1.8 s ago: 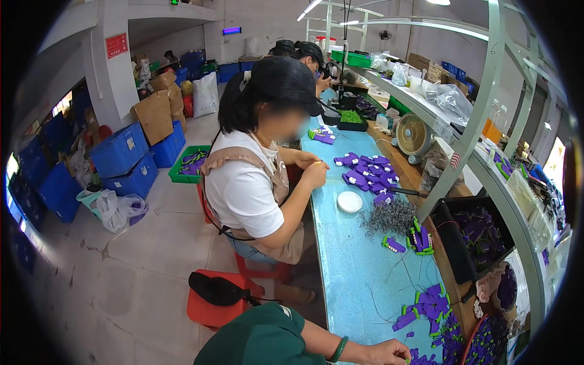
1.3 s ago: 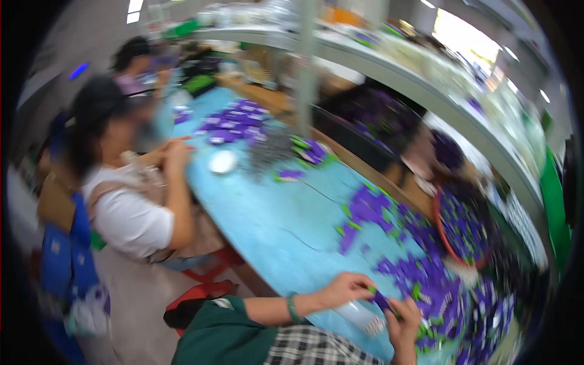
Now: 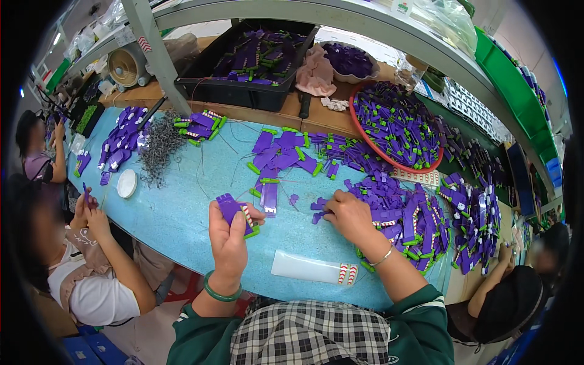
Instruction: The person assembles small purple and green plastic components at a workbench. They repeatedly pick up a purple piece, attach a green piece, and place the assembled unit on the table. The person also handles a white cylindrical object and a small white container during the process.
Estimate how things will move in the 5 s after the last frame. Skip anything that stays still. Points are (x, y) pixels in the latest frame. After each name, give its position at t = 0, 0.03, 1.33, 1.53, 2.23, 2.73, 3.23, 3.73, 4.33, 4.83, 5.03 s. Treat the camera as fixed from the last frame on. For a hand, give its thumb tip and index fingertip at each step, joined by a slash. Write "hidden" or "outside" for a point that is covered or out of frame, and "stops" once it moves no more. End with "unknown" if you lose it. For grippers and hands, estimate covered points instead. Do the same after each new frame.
purple toy knife body with green end: (235, 214) (234, 215) (332, 264) (330, 264) hidden hidden hidden hidden hidden hidden hidden
purple toy knife body with green end: (269, 195) (269, 195) (269, 195) (269, 195) (258, 205) (274, 226) (304, 248) (310, 249) stops
red and white chevron sticker: (342, 274) (342, 274) (342, 274) (342, 274) (342, 274) (342, 274) (342, 274) (327, 269) (327, 270) (323, 257) (324, 260)
left hand: (246, 213)/(249, 208) (240, 211)/(242, 205) (336, 263)/(336, 260) (337, 266)/(337, 263) (248, 203)/(256, 200) (269, 220)/(273, 210) (311, 255)/(315, 244) (308, 249)/(320, 249) (320, 259)/(328, 257) (320, 255)/(321, 259) (320, 257)/(323, 257)
right hand: (329, 215)/(333, 211) (328, 216)/(331, 212) (333, 257)/(341, 253) (331, 257)/(337, 254) (343, 275)/(345, 266) (323, 269)/(324, 265) (331, 270)/(334, 266) (337, 264)/(340, 260) (336, 264)/(340, 259) (335, 254)/(339, 244) (326, 259)/(331, 252)

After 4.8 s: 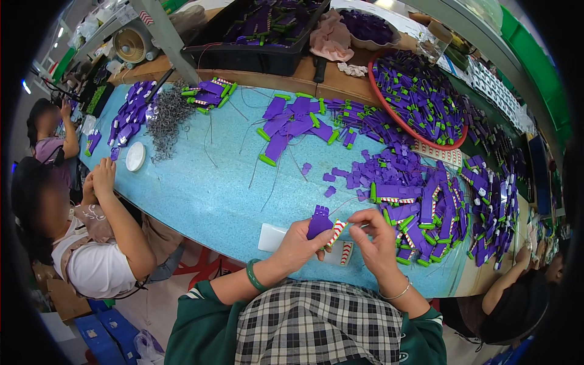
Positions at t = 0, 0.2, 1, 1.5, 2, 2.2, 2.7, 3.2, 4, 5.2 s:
purple toy knife body with green end: (319, 226) (323, 227) outside outside outside outside outside hidden hidden hidden
purple toy knife body with green end: hidden hidden hidden hidden hidden hidden (343, 217) (338, 216) (342, 220) (347, 235)
red and white chevron sticker: (336, 233) (337, 236) (388, 218) (392, 225) (372, 239) (380, 233) (372, 226) (362, 227) (355, 228) (350, 243)
left hand: (332, 231)/(333, 236) (331, 233)/(335, 234) outside outside (298, 132)/(296, 126) (303, 134)/(300, 131) (343, 221)/(344, 204) (337, 212)/(352, 207) (343, 229)/(351, 212) (346, 228)/(356, 242)
right hand: (348, 231)/(353, 220) (338, 235)/(344, 229) (386, 225)/(385, 222) (386, 231)/(391, 227) (370, 245)/(373, 239) (376, 239)/(378, 234) (368, 232)/(371, 224) (360, 232)/(362, 225) (351, 229)/(356, 228) (343, 244)/(355, 206)

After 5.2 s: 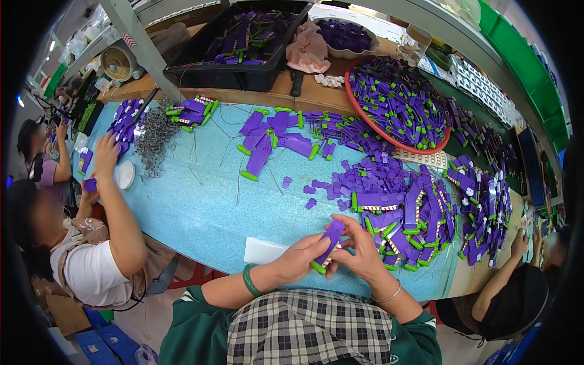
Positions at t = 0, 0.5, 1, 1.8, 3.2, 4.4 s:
purple toy knife body with green end: (328, 245) (334, 257) (332, 255) (373, 215) (333, 232) (217, 194)
red and white chevron sticker: (332, 253) (338, 264) (342, 255) (383, 217) hidden (227, 193)
left hand: (326, 239)/(339, 252) (338, 253)/(337, 263) (320, 256)/(321, 263) (350, 201)/(346, 194) (315, 230)/(318, 223) (220, 189)/(225, 182)
right hand: (326, 254)/(336, 216) (355, 231)/(335, 228) (331, 236)/(336, 245) (369, 226)/(370, 216) (345, 245)/(341, 230) (311, 206)/(316, 202)

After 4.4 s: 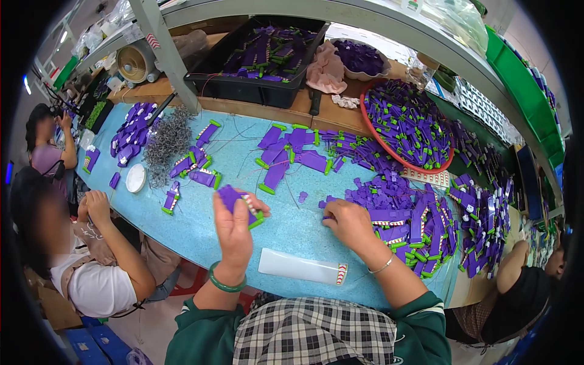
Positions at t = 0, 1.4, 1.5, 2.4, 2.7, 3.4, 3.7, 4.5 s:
purple toy knife body with green end: (273, 177) hidden hidden (317, 253) (319, 258) (328, 238) (329, 239) (334, 254)
red and white chevron sticker: (342, 274) (342, 274) (342, 274) (333, 274) (336, 264) (341, 243) (340, 246) (339, 262)
left hand: (243, 200)/(248, 194) (270, 182)/(268, 173) (266, 187)/(268, 182) (320, 260)/(324, 254) (327, 266)/(329, 264) (329, 248)/(336, 233) (329, 251)/(336, 235) (333, 248)/(345, 259)
right hand: (324, 221)/(328, 217) (380, 253)/(386, 242) (348, 275)/(351, 268) (336, 266)/(334, 263) (343, 263)/(346, 256) (337, 251)/(342, 250) (337, 253)/(343, 253) (331, 263)/(341, 237)

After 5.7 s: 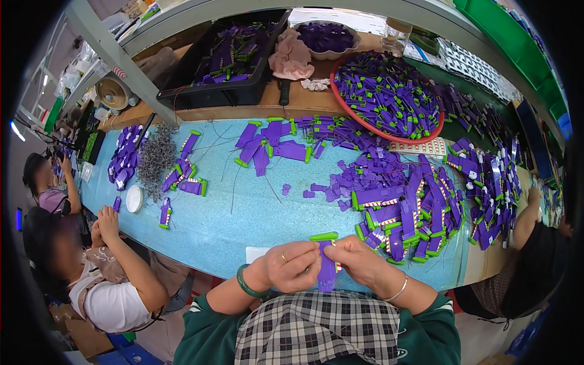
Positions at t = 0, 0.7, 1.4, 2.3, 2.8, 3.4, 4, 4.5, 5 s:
purple toy knife body with green end: (327, 262) (330, 254) (381, 200) (340, 229) (329, 232) (295, 241) (277, 215) (319, 242) (343, 251)
red and white chevron sticker: (337, 262) (338, 255) (391, 202) (347, 226) (341, 232) hidden hidden hidden (348, 254)
purple toy blade with green tip: hidden hidden hidden (318, 219) (333, 226) hidden hidden hidden hidden
small purple plastic cap: hidden hidden hidden hidden hidden hidden (323, 202) (326, 236) hidden
left hand: (313, 258)/(315, 263) (321, 256)/(324, 252) (340, 176)/(335, 166) (320, 231)/(322, 217) (330, 233)/(333, 223) (301, 245)/(296, 243) (276, 212)/(282, 207) (326, 246)/(321, 242) (352, 243)/(353, 239)
right hand: (320, 251)/(327, 270) (334, 250)/(333, 251) (379, 217)/(379, 205) (346, 243)/(344, 220) (334, 249)/(336, 227) (327, 231)/(333, 223) (328, 203)/(324, 197) (328, 236)/(336, 231) (352, 231)/(357, 226)

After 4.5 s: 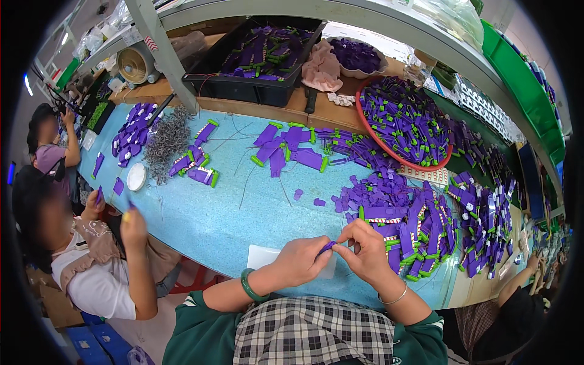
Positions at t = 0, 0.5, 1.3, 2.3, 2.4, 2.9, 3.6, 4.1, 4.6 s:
purple toy knife body with green end: (325, 249) (346, 261) hidden hidden hidden hidden hidden hidden hidden
purple toy knife body with green end: hidden hidden (245, 115) (283, 169) hidden hidden hidden hidden hidden
purple toy knife body with green end: hidden hidden hidden hidden (279, 176) (297, 226) (315, 258) (304, 259) (310, 258)
white sticker backing strip: (283, 261) (283, 261) (310, 289) hidden hidden hidden hidden hidden hidden
full sheet of chevron stickers: hidden hidden hidden hidden hidden (419, 188) (370, 270) (346, 267) (348, 281)
left hand: (331, 254)/(326, 250) (356, 254)/(355, 251) (222, 110)/(245, 91) (287, 179)/(285, 158) (286, 185)/(281, 166) (295, 211)/(308, 216) (334, 262)/(333, 260) (325, 264)/(323, 263) (325, 266)/(323, 267)
right hand: (335, 244)/(343, 240) (357, 243)/(362, 238) (348, 292)/(342, 284) (448, 254)/(446, 244) (440, 203)/(440, 193) (440, 193)/(438, 190) (338, 267)/(346, 259) (354, 274)/(364, 275) (343, 274)/(349, 267)

